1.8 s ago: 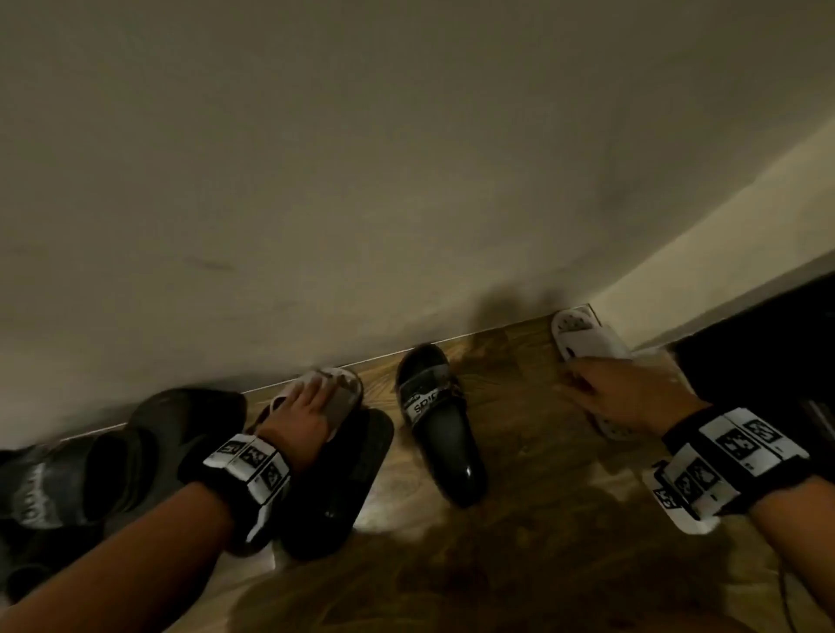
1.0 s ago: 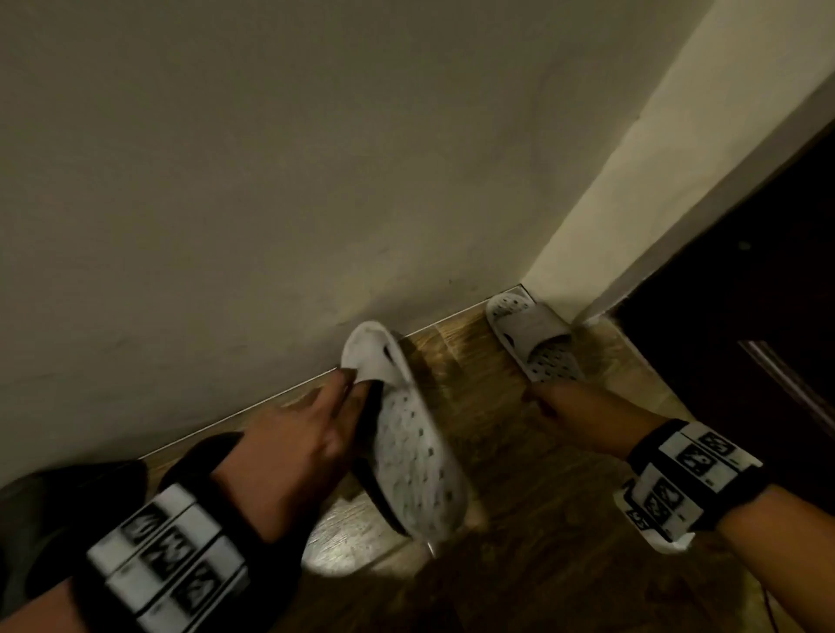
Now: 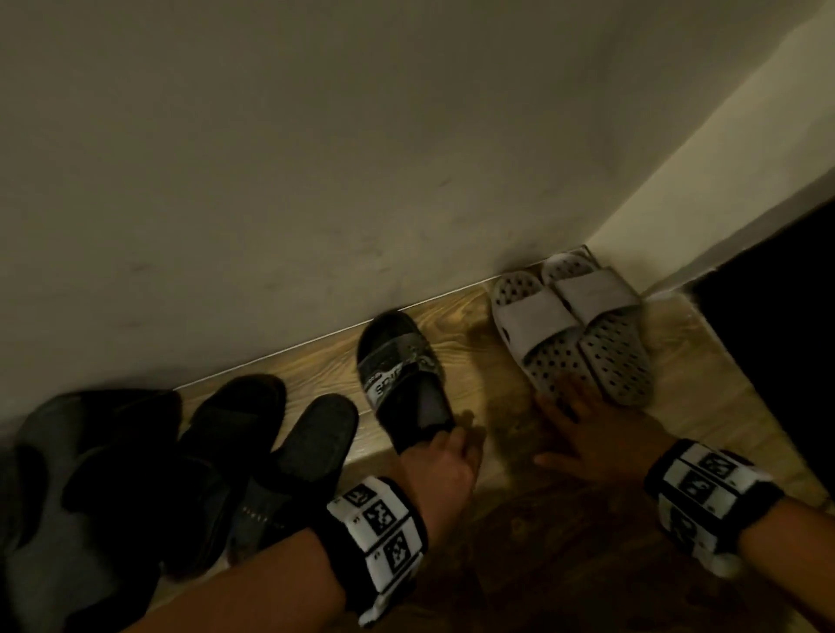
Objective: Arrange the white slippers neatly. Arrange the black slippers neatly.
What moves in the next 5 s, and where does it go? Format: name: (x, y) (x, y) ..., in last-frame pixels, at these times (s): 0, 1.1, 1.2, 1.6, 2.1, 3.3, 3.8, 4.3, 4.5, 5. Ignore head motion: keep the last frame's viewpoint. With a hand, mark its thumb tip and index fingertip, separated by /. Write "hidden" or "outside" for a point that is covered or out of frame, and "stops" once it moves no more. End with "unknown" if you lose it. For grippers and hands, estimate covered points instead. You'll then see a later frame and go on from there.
white perforated slipper: (541, 339) (504, 341) stops
black slipper with sport logo: (403, 381) (403, 381) (403, 381) (403, 381) (403, 381) (518, 406) (485, 435) (462, 409) (463, 403) (404, 399)
black slipper with sport logo: outside outside outside outside outside (406, 408) (387, 421) (389, 422) (395, 416) (370, 403)
left hand: (460, 515)/(460, 485) outside/(149, 625) outside outside outside (398, 446)/(399, 395) (386, 466)/(368, 408) (389, 470)/(373, 405) (395, 461)/(384, 397) (355, 550)/(364, 483)
right hand: (539, 456)/(537, 393) (234, 586)/(236, 541) (213, 591)/(215, 544) (225, 582)/(234, 532) (327, 544)/(335, 507) (534, 432)/(531, 401) (488, 436)/(508, 428) (472, 478)/(479, 434) (467, 494)/(470, 437) (423, 497)/(440, 458)

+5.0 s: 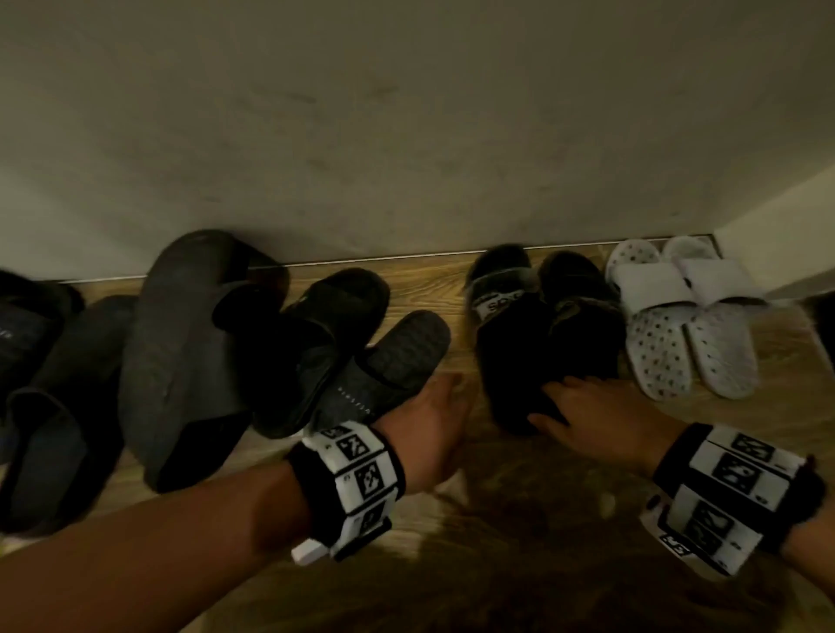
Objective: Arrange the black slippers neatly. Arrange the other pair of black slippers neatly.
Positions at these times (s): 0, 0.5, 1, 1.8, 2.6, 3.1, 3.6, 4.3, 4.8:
black slipper with white stripe: (320, 346) (320, 346) (320, 346) (320, 346) (320, 346) (320, 342) (367, 329) (386, 447) (501, 381)
black slipper with white stripe: hidden hidden hidden (123, 329) (136, 359) (127, 355) (119, 364) (213, 343) (336, 344)
left hand: (463, 440)/(476, 385) (329, 474)/(341, 431) (249, 468)/(257, 423) (166, 387)/(146, 323) (108, 390)/(92, 323) (124, 385)/(99, 317) (102, 382)/(85, 314) (186, 362)/(174, 292) (324, 352)/(315, 291)
right hand: (528, 415)/(540, 390) (412, 414)/(429, 385) (361, 411)/(384, 385) (372, 440)/(391, 411) (333, 415)/(338, 377) (302, 391)/(324, 352) (339, 328)/(369, 281) (372, 441)/(390, 434) (516, 391)/(522, 331)

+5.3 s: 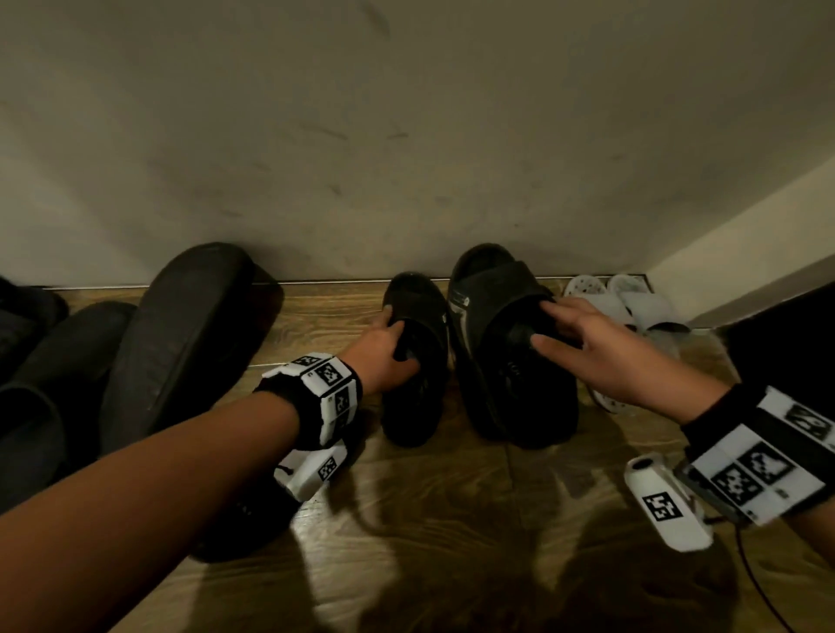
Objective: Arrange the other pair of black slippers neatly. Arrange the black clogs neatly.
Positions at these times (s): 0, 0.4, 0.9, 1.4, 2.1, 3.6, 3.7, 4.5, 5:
black slipper with white stripe: (509, 342) (454, 333) (321, 358) (331, 371) (271, 363) stops
black slipper with white stripe: (415, 356) (341, 322) stops
black slipper with small lettering: (254, 509) (254, 509) (213, 484) (197, 498) (174, 512) outside outside outside outside
black clog: (180, 346) (180, 346) (180, 346) (180, 346) (180, 346) (177, 344) (163, 348) (165, 394) (169, 388)
left hand: (413, 363)/(407, 326) (355, 405)/(370, 384) (241, 476)/(244, 465) (249, 463)/(256, 449) (226, 501)/(249, 473) outside outside outside outside
right hand: (531, 337)/(534, 297) (471, 331)/(475, 288) (330, 356)/(356, 309) (349, 387)/(365, 355) (321, 477)/(330, 472) (238, 428)/(219, 381) (224, 440)/(214, 380) (204, 449)/(200, 413) (184, 428)/(188, 394)

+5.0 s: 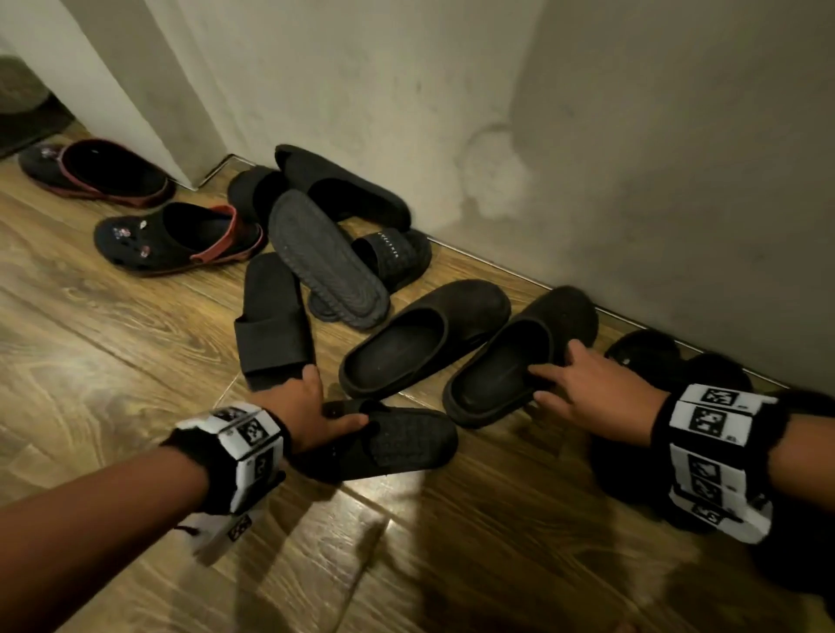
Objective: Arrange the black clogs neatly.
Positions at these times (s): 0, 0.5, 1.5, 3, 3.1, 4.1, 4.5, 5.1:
black slipper with small lettering: (374, 440) (322, 462) (504, 446) (545, 350) (545, 350) (545, 350) (545, 350) (511, 357)
black slipper with small lettering: (385, 261) (385, 261) (385, 261) (373, 256) (364, 260) (479, 273) (561, 410) (551, 402)
black clog: (522, 355) (526, 367) (294, 317) stops
left hand: (365, 420)/(313, 384) (324, 439)/(293, 379) (496, 443)/(493, 388) (392, 260)/(370, 265) (381, 263)/(354, 267) (499, 245)/(521, 218) (602, 416)/(594, 375) (494, 405)/(496, 378)
right hand: (534, 394)/(529, 366) (538, 379)/(552, 355) (538, 384)/(557, 393) (543, 408)/(546, 411) (546, 409)/(549, 413) (576, 389)/(575, 388) (624, 385)/(630, 396) (565, 426)/(553, 406)

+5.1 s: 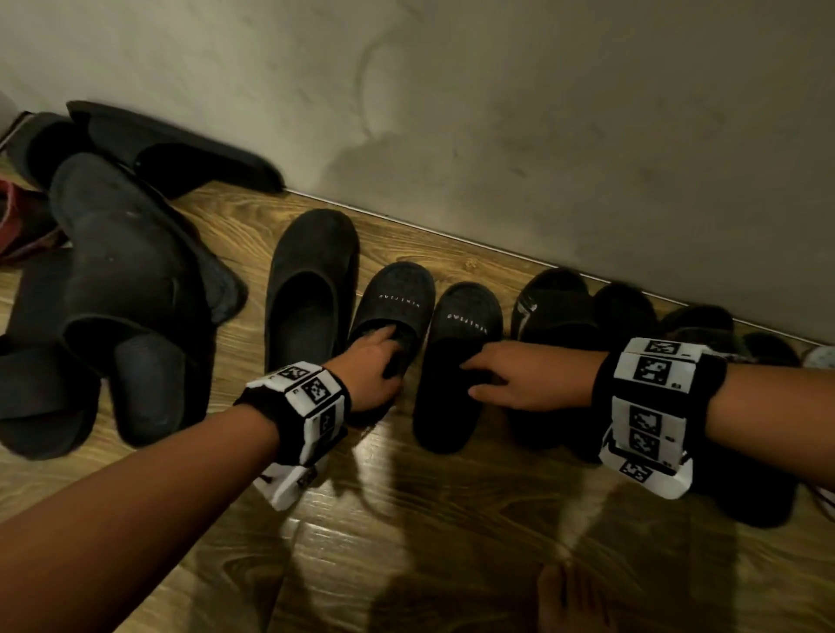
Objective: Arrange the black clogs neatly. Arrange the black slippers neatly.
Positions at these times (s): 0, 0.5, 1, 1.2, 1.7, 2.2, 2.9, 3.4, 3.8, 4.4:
black slipper with small lettering: (389, 337) (410, 309) (413, 259) stops
black slipper with small lettering: (458, 365) (477, 313) (468, 270) stops
black clog: (141, 320) (141, 320) (141, 320) (141, 320) (144, 339) (298, 298) (303, 297) stops
black clog: (311, 294) (311, 294) (311, 294) (311, 294) (331, 312) (412, 278) (277, 267) (237, 278) (235, 283) (238, 299)
plain black slipper: (137, 209) (137, 209) (137, 209) (137, 209) (137, 209) (137, 209) (137, 209) (137, 209) (137, 209) (85, 221)
left hand: (399, 380)/(401, 347) (407, 342)/(421, 324) (146, 345)/(128, 320) (72, 353)/(10, 326) (84, 319)/(63, 319) (259, 263)/(251, 259) (195, 315)/(196, 300) (121, 309)/(123, 303) (123, 289)/(130, 280) (95, 221)/(100, 213)
right hand: (470, 392)/(461, 369) (447, 357)/(453, 359) (341, 363)/(315, 336) (327, 324)/(299, 294) (316, 304)/(339, 285) (418, 267)/(444, 230) (268, 255)/(291, 219) (227, 279)/(263, 277) (232, 298)/(265, 275) (229, 300)/(261, 277)

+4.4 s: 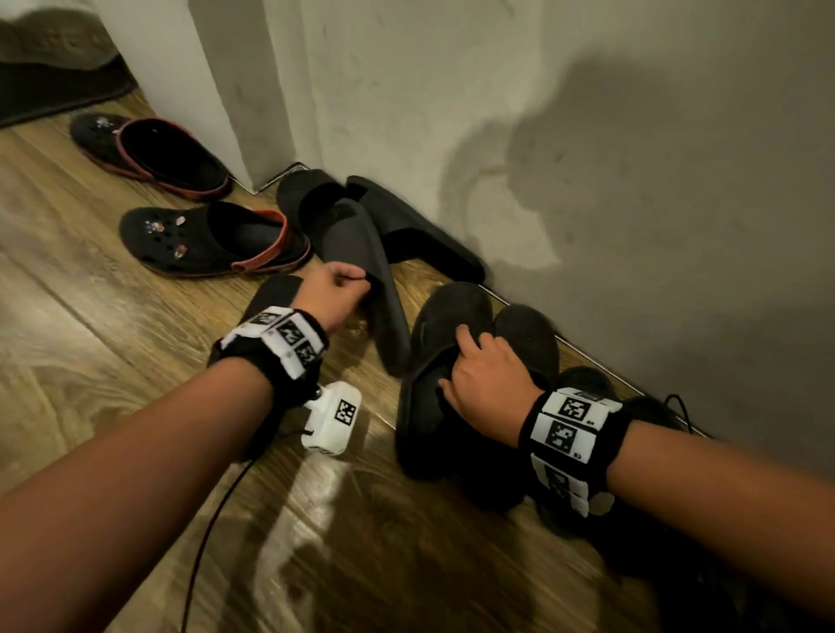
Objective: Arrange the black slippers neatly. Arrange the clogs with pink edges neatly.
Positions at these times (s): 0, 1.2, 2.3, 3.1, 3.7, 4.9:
black clog: (441, 378) (401, 379) hidden hidden hidden hidden
plain black slipper: (367, 281) (339, 277) (346, 275) (284, 322) (287, 325) (297, 326)
plain black slipper: (261, 320) (251, 352) (211, 383) stops
black clog with pink edges: (214, 239) (214, 239) (216, 231) (174, 256) (76, 236) (50, 206)
black clog with pink edges: (151, 155) (151, 155) (151, 155) (151, 155) (151, 155) (190, 255)
left hand: (368, 280)/(368, 273) (282, 324)/(271, 318) (176, 209)/(160, 211) (130, 227)/(121, 222) (101, 172)/(95, 162) (86, 233)/(73, 229)
right hand: (441, 380)/(463, 365) (395, 358)/(413, 345) (308, 265)/(305, 231) (295, 311)/(299, 274) (298, 317)/(306, 282) (307, 326)/(315, 293)

